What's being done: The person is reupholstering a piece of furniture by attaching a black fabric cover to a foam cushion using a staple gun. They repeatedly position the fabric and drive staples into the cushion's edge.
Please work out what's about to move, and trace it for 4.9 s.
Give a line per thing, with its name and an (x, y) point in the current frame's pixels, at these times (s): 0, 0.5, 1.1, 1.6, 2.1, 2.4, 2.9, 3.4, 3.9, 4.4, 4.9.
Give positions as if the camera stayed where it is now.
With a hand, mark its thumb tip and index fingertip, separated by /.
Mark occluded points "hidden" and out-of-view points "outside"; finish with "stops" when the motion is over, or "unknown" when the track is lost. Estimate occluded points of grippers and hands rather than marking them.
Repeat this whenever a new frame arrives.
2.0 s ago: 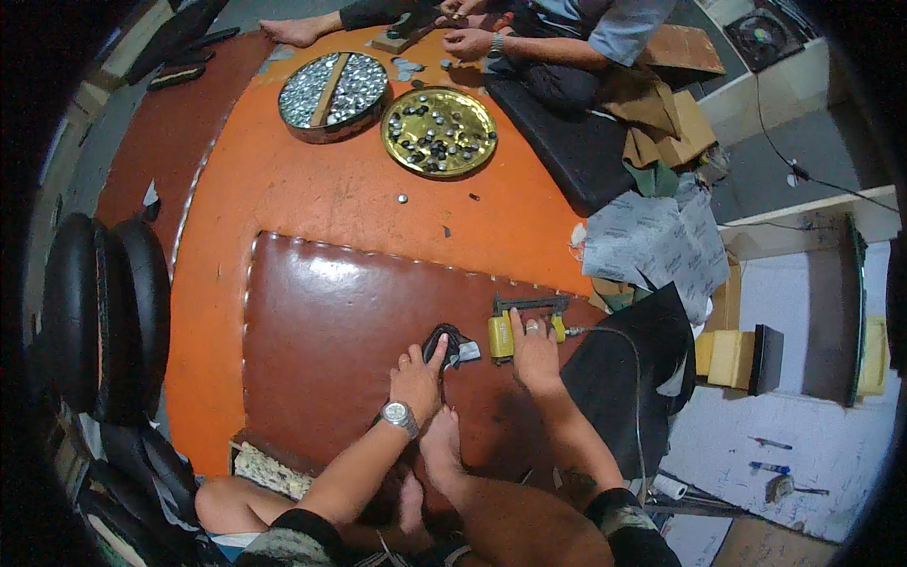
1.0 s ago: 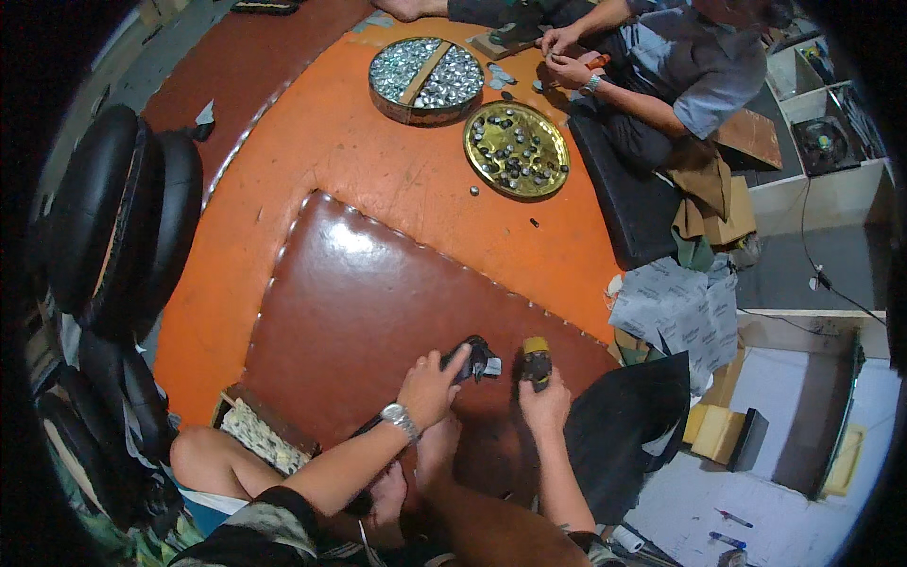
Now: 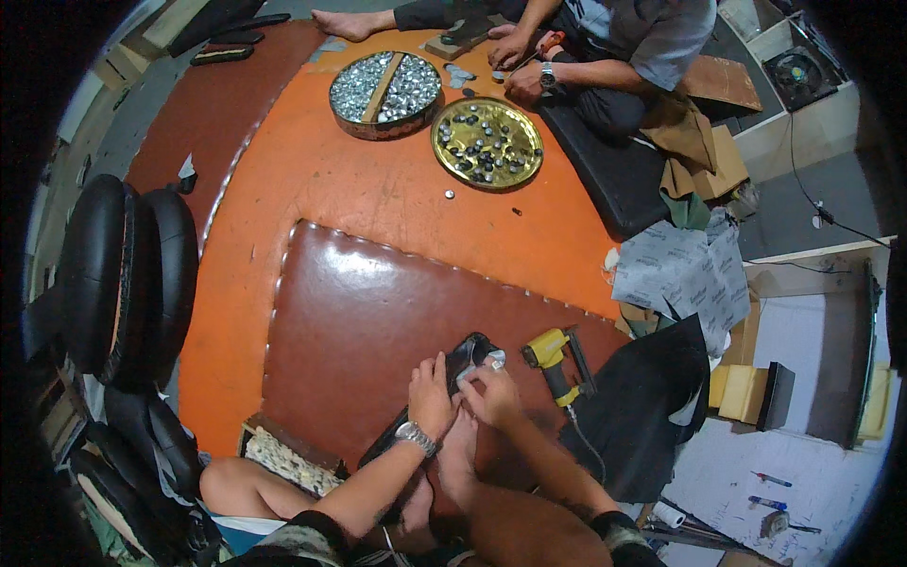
yellow pneumatic staple gun: (558, 363) (558, 363) (558, 363) (550, 358) (504, 371) (501, 367) (500, 375) (538, 390) stops
left hand: (457, 395)/(440, 354) (455, 395)/(448, 349) (461, 392)/(470, 354) (461, 390)/(473, 354) (468, 397)/(472, 357) (470, 401)/(471, 358) (462, 392)/(466, 368) (452, 368)/(441, 369) (430, 378)/(428, 371) (431, 376)/(426, 371) (443, 420)/(419, 384)
right hand: (459, 382)/(470, 380) (467, 359)/(464, 366) (498, 368)/(501, 373) (538, 381)/(559, 355) (498, 388)/(505, 368) (496, 385)/(508, 369) (496, 394)/(506, 375) (483, 412)/(479, 385) (463, 389)/(460, 369) (466, 384)/(459, 368) (443, 377)/(456, 389)

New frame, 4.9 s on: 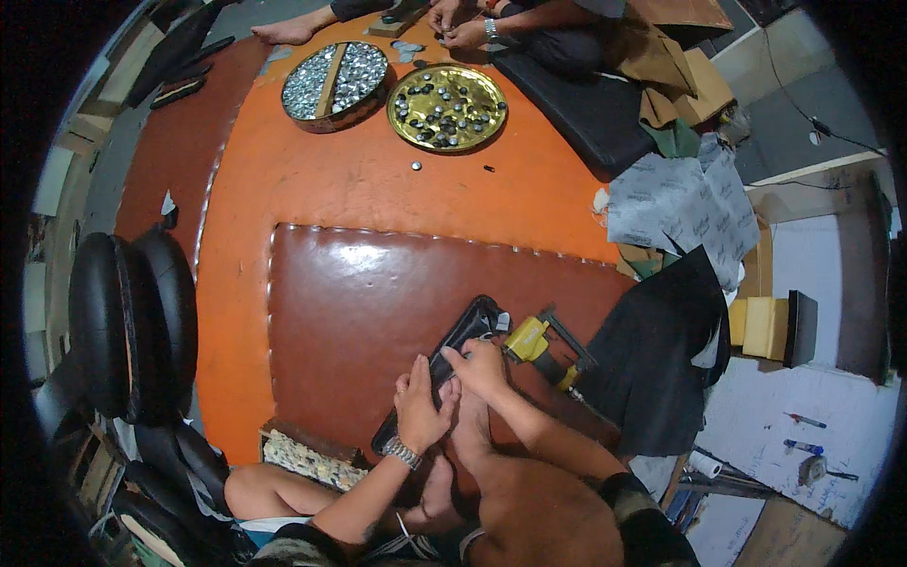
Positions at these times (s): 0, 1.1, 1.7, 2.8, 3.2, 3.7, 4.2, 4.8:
yellow pneumatic staple gun: (543, 349) (548, 343) (496, 348) (508, 356) (483, 372) (466, 382) (586, 328) (585, 335)
long black fabric-covered cushion: (434, 376) (442, 376) (446, 379) (440, 379) (445, 379) (450, 378) (448, 378) (364, 381)
left hand: (451, 394)/(422, 361) (471, 386)/(464, 345) (468, 378)/(468, 343) (463, 392)/(435, 355) (464, 410)/(451, 367) (464, 408)/(455, 377) (415, 362)/(421, 355) (367, 383)/(358, 369)
right hand: (444, 351)/(461, 361) (540, 378)/(558, 339) (491, 368)/(505, 365) (501, 376)/(510, 367) (486, 392)/(497, 390) (474, 402)/(488, 389) (584, 366)/(597, 345) (501, 275)/(474, 234)

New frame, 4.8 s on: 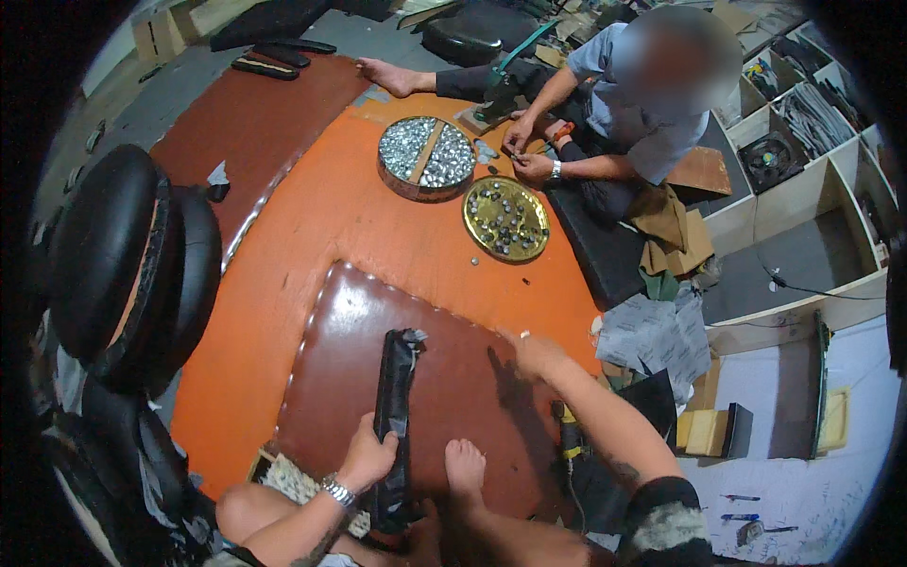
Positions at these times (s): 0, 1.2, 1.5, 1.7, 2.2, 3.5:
small round metal button: (475, 261) outside outside outside outside hidden
left hand: (393, 432)/(381, 418) (450, 491)/(472, 493) outside outside/(528, 560) (479, 565)/(492, 554) (441, 518)/(441, 497)
right hand: (521, 368)/(504, 331) outside/(533, 553) outside outside/(546, 565) outside/(509, 553) (448, 552)/(462, 522)

